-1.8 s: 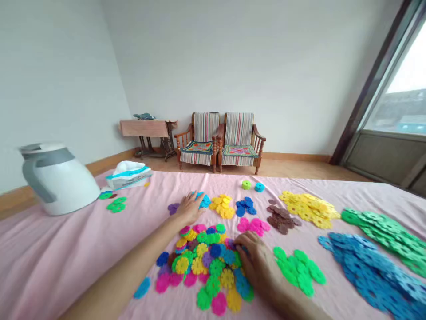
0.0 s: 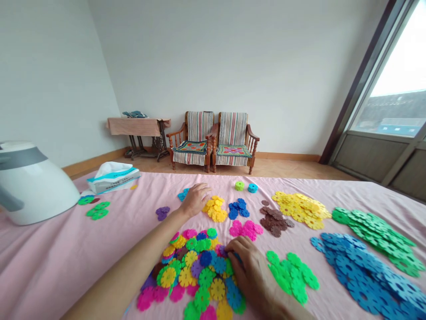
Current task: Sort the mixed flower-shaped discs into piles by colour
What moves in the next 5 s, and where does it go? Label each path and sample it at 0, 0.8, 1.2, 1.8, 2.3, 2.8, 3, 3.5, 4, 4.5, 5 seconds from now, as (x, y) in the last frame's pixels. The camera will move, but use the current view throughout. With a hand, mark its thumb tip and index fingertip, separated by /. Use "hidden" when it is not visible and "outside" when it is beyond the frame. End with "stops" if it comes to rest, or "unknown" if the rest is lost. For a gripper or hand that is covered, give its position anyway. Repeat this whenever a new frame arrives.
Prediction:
pink flower disc: hidden hidden hidden (172, 238) (217, 254) (247, 232) hidden hidden hidden hidden hidden
dark blue flower disc: (201, 236) (201, 236) (201, 236) (201, 236) (201, 236) (201, 236) (201, 236) (201, 242) (204, 243) (237, 230) (235, 209)
left hand: (209, 195)/(212, 190) (237, 215)/(238, 213) (208, 204)/(212, 201) (174, 237)/(178, 239) (214, 262)/(223, 240) (182, 224)/(188, 223) (185, 231)/(191, 232) (195, 251)/(209, 242) (202, 244)/(206, 243) (186, 223)/(190, 223) (183, 226)/(187, 228)
right hand: (231, 253)/(225, 256) (232, 254)/(225, 256) (232, 254)/(225, 258) (232, 254)/(225, 257) (224, 263)/(221, 258) (251, 230)/(247, 228) (244, 237)/(239, 237) (220, 270)/(214, 257) (222, 263)/(216, 255) (241, 231)/(242, 234) (233, 220)/(230, 222)

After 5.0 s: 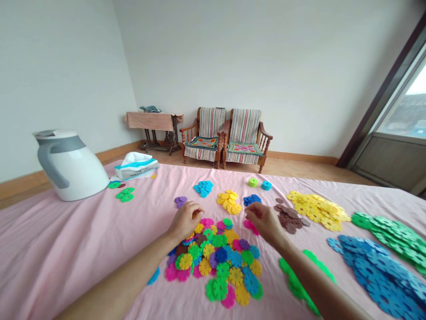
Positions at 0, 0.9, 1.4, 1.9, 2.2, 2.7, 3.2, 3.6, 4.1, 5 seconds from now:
dark blue flower disc: (221, 255) (238, 220) (255, 203) hidden hidden hidden hidden hidden hidden hidden
dark blue flower disc: (172, 249) (172, 249) (172, 249) (172, 249) (183, 246) (211, 236) (208, 221) (209, 225) (215, 230) (216, 230)
dark blue flower disc: hidden hidden hidden hidden hidden hidden hidden hidden (229, 232) (241, 224)
left hand: (201, 214)/(204, 216) (199, 209)/(202, 211) (198, 211)/(201, 210) (161, 263)/(171, 247) (181, 253)/(191, 245) (202, 246)/(212, 239) (206, 223)/(209, 218) (208, 225)/(212, 222) (209, 228)/(216, 222) (202, 219)/(205, 218)
right hand: (249, 212)/(246, 214) (240, 222)/(237, 225) (262, 206)/(257, 204) (233, 228)/(226, 229) (230, 234)/(224, 238) (219, 252)/(216, 239) (231, 247)/(222, 236) (239, 250)/(228, 245) (239, 247)/(233, 240) (245, 224)/(247, 224)

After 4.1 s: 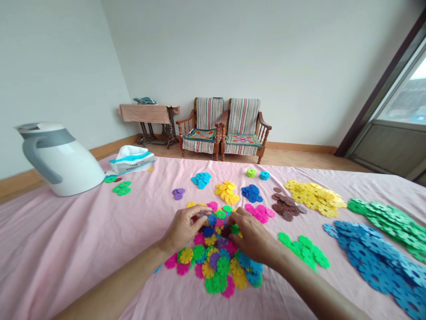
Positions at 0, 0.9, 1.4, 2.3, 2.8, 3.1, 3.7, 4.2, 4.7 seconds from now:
dark blue flower disc: (212, 220) (213, 220) (213, 220) (227, 212) (254, 192) hidden hidden hidden hidden
dark blue flower disc: (226, 221) (238, 213) (254, 193) hidden hidden hidden hidden hidden hidden
dark blue flower disc: (208, 231) (208, 231) (208, 231) (208, 231) (208, 231) (208, 231) (208, 231) (197, 241) (239, 198)
left hand: (206, 218)/(212, 212) (199, 209)/(202, 209) stops
right hand: (235, 235)/(230, 229) (241, 213)/(244, 213) (262, 197)/(260, 194) (229, 212)/(225, 216) (265, 193)/(262, 187) (223, 220)/(216, 218) (204, 243)/(199, 231) (201, 246)/(195, 236) (244, 200)/(243, 201)

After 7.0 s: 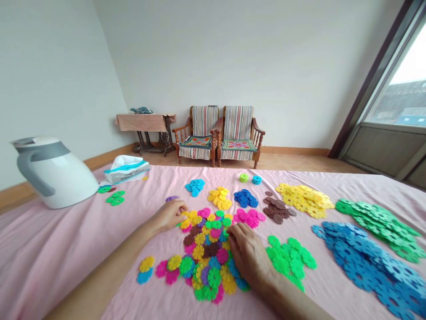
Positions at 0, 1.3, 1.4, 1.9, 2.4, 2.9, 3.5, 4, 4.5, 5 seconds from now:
yellow flower disc: (184, 214) (214, 194) hidden hidden hidden hidden hidden hidden hidden hidden
yellow flower disc: hidden (194, 215) (194, 215) (194, 213) (216, 193) hidden hidden hidden hidden hidden
yellow flower disc: hidden hidden hidden hidden hidden (192, 218) (197, 210) (217, 191) hidden hidden
left hand: (183, 218)/(187, 215) (212, 192)/(212, 190) (207, 198)/(207, 195) (195, 218)/(196, 212) (215, 194)/(214, 191) (197, 215)/(198, 211) (199, 210)/(197, 206) (217, 187)/(216, 184) (202, 219)/(200, 216) (202, 221)/(199, 218)

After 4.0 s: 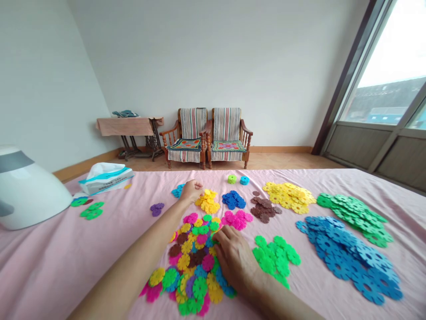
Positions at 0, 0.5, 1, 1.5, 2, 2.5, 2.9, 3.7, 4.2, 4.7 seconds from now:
yellow flower disc: (185, 228) (185, 228) (185, 228) (185, 227) (201, 197) hidden hidden hidden hidden hidden
yellow flower disc: (173, 236) (173, 236) (173, 236) (173, 236) (173, 236) (173, 236) (171, 236) (175, 228) (201, 197) hidden
left hand: (204, 191)/(203, 188) (188, 226)/(187, 224) (188, 229)/(185, 225) (187, 227)/(184, 224) (198, 198)/(195, 196) (170, 238)/(169, 231) (170, 242)/(169, 235) (177, 231)/(171, 227) (201, 200)/(197, 198) (183, 227)/(184, 221)

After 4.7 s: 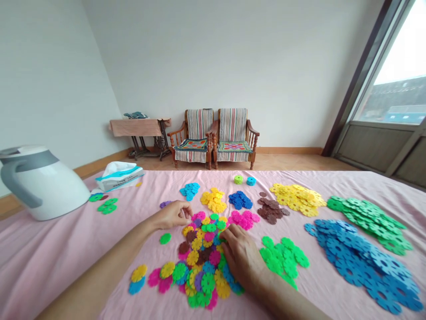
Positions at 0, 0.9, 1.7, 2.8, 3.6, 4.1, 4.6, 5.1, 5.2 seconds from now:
yellow flower disc: (187, 230) (191, 214) (210, 199) hidden hidden hidden hidden hidden hidden
pink flower disc: hidden hidden hidden (233, 237) (229, 244) (237, 223) (238, 222) hidden hidden
left hand: (191, 223)/(193, 218) (191, 216)/(188, 212) (191, 212)/(191, 212) (230, 244)/(230, 233) (186, 223)/(186, 231) stops
right hand: (226, 243)/(221, 245) (225, 243)/(221, 245) (229, 235)/(223, 235) (239, 236)/(233, 239) (224, 247)/(221, 250) (239, 229)/(237, 232) (242, 226)/(238, 226) (249, 250)/(244, 247) (249, 250)/(245, 248)

